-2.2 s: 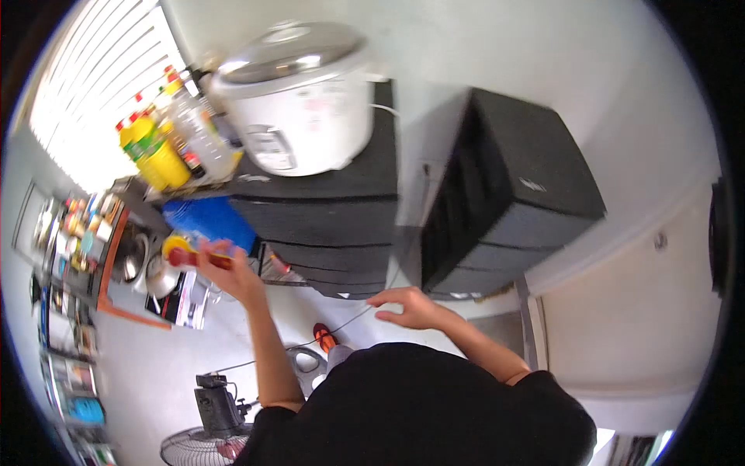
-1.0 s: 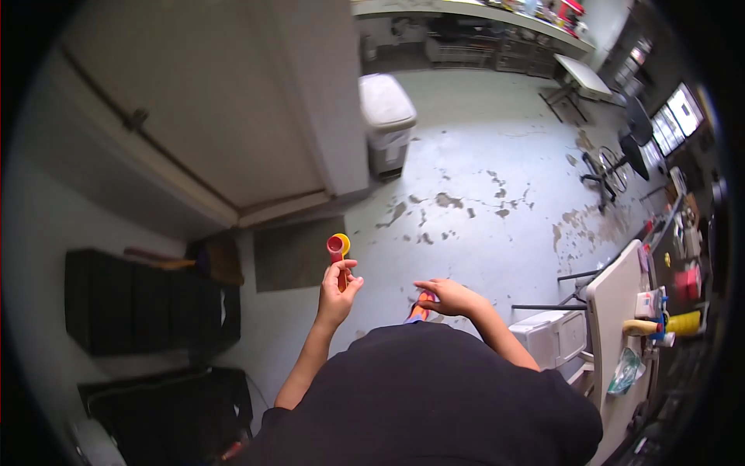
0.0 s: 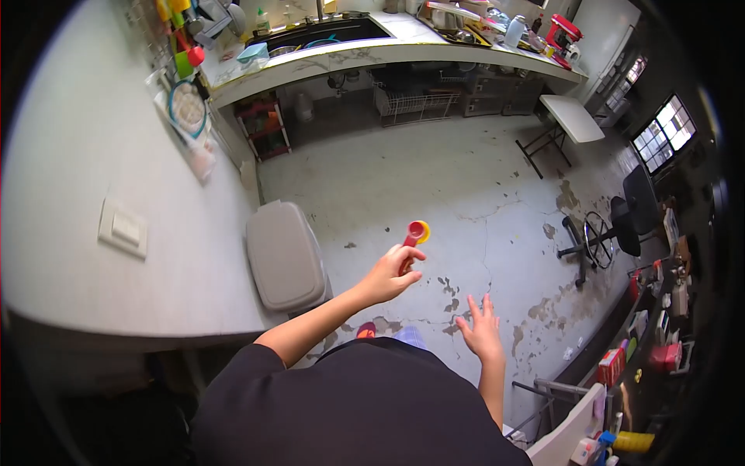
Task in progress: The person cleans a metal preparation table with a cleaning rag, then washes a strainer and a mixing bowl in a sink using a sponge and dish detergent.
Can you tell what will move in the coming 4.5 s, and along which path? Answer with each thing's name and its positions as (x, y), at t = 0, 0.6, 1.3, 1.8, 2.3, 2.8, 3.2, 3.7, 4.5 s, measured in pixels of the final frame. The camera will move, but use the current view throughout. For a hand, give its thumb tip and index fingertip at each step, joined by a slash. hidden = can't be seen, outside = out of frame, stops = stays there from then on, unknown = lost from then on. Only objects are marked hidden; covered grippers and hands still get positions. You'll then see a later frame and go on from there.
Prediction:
red and yellow measuring spoons: (413, 239) (373, 87) (313, 28) (313, 25) (304, 31) (300, 36) stops
left hand: (419, 277)/(421, 261) (387, 103)/(383, 99) (320, 34)/(320, 34) (318, 31)/(320, 30) (308, 36)/(310, 36) (305, 40)/(306, 39) stops
right hand: (458, 323)/(471, 298) (457, 109)/(456, 96) (380, 44)/(380, 42) (348, 25)/(344, 23) (336, 36)/(334, 35) stops

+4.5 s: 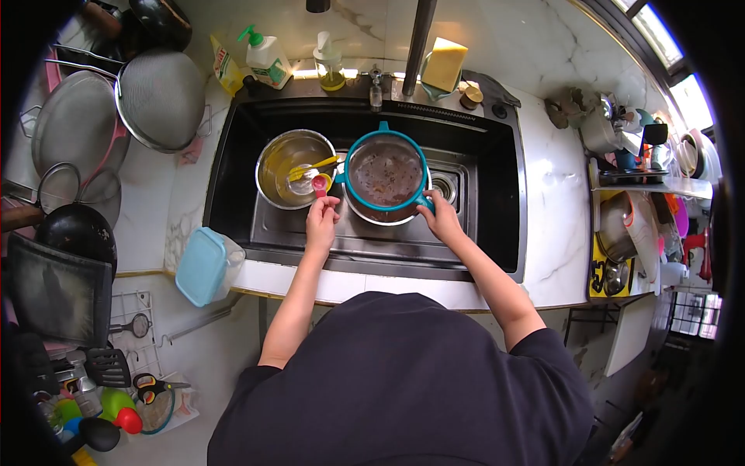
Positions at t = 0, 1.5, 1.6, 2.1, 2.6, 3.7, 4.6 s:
red and yellow measuring spoons: (320, 186) (342, 198) (336, 194) (304, 184) (309, 187) stops
teal-rimmed mesh strainer: (385, 170) (414, 155) (414, 156) (411, 157) (429, 152) (449, 146) (443, 148)
stainless steel mixing bowl: (387, 189) (387, 189) (387, 189) (387, 189) (384, 184) (394, 188) (402, 188)
left hand: (331, 206)/(336, 201) (344, 216)/(339, 198) (337, 212)/(333, 196) (305, 192)/(297, 186) (358, 200)/(342, 191) (366, 189)/(361, 172) (383, 192)/(373, 170)
right hand: (419, 209)/(426, 196) (440, 201)/(449, 191) (440, 201)/(449, 191) (438, 201)/(447, 190) (454, 199)/(462, 190) (467, 196)/(473, 189) (464, 197)/(469, 191)

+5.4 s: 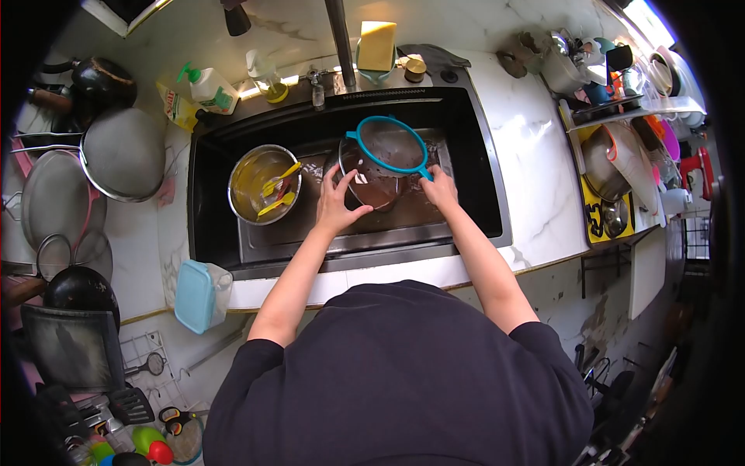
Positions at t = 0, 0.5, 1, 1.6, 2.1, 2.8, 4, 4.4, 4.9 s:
teal-rimmed mesh strainer: (391, 144) (398, 139) (398, 139) (404, 136) (408, 135) (410, 136) (387, 140) (388, 131) (387, 138)
stainless steel mixing bowl: (371, 176) (370, 172) (365, 167) (369, 165) (371, 161) (372, 159) (355, 171) stops
left hand: (369, 208)/(355, 171) (381, 202)/(367, 181) (383, 196)/(367, 178) (390, 191)/(377, 171) (400, 188)/(391, 159) (402, 183)/(393, 152) (349, 210)/(328, 194) (320, 136)/(318, 133) (326, 83)/(322, 81)

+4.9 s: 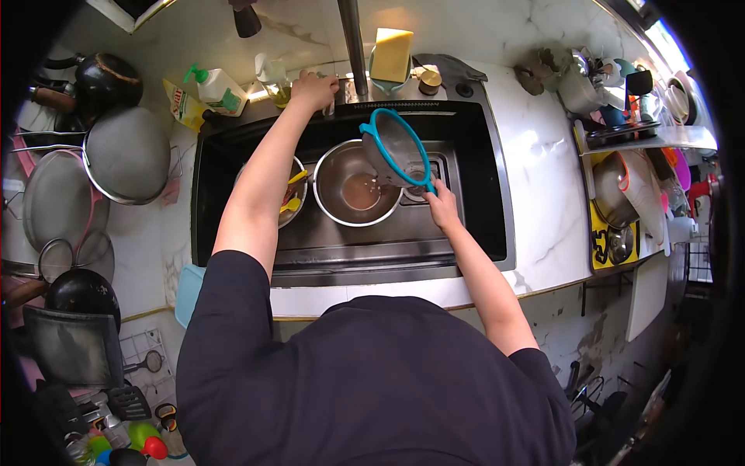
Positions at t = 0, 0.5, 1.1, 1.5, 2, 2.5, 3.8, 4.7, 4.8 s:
teal-rimmed mesh strainer: (397, 148) (399, 144) (401, 142) (402, 141) (408, 141) (400, 148) (400, 151) (425, 154) (422, 154)
stainless steel mixing bowl: (357, 183) (357, 183) (361, 179) (369, 185) (372, 183) (352, 166) (352, 175) (361, 164) (356, 160)
left hand: (337, 87)/(333, 85) (332, 87)/(319, 81) (333, 200)/(329, 201) (382, 171)/(373, 167) (387, 171)/(379, 165) (318, 158)/(312, 155) (317, 174)/(315, 159) (343, 184)/(357, 169) (337, 186)/(350, 171)

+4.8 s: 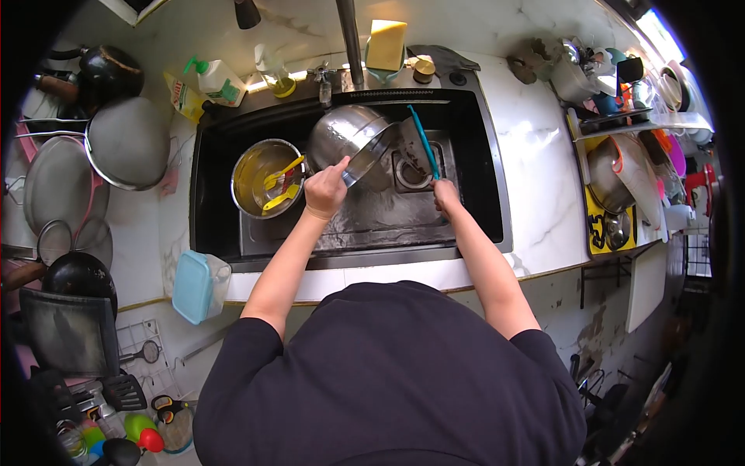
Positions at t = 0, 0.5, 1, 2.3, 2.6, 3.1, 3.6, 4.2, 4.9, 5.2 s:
teal-rimmed mesh strainer: (418, 144) (371, 158) (331, 147) (334, 157) (322, 145) (324, 140) (329, 142) stops
stainless steel mixing bowl: (353, 147) (299, 178) (264, 207) (388, 200) stops
left hand: (334, 173)/(347, 157) (275, 210)/(274, 192) (244, 242)/(235, 225) (346, 204)/(326, 187) (335, 164)/(323, 145) (322, 149)/(316, 147) (326, 151)/(318, 143) (332, 157)/(322, 160) stops
right hand: (432, 182)/(433, 187) (383, 188)/(381, 197) (333, 147)/(328, 163) (336, 158)/(343, 174) (327, 141)/(335, 162) (335, 120)/(328, 122) stops

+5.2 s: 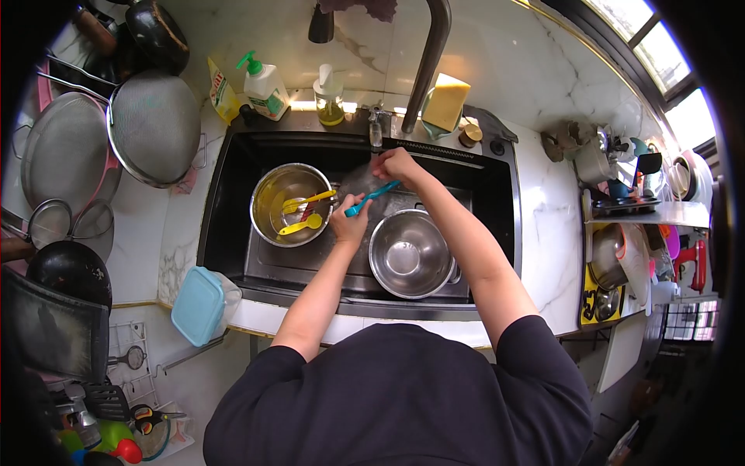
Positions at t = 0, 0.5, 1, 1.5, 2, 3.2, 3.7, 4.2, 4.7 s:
teal-rimmed mesh strainer: (368, 192) (367, 190) (368, 193) (375, 196) (370, 198) (365, 197) (377, 196) (383, 198) (377, 200)
left hand: (369, 201)/(360, 203) (365, 197)/(356, 199) (369, 217)/(359, 216) (368, 232)/(371, 227) (360, 232)/(364, 226) (344, 207)/(343, 204) (357, 218)/(354, 209) (360, 215)/(356, 208) (340, 203)/(343, 201)
right hand: (385, 167)/(375, 164) (387, 175)/(398, 169) (379, 175)/(389, 166) (394, 192)/(393, 179) (386, 206)/(393, 189) (386, 181)/(387, 175) (399, 200)/(400, 193) (407, 204)/(407, 197) (399, 194)/(398, 188)

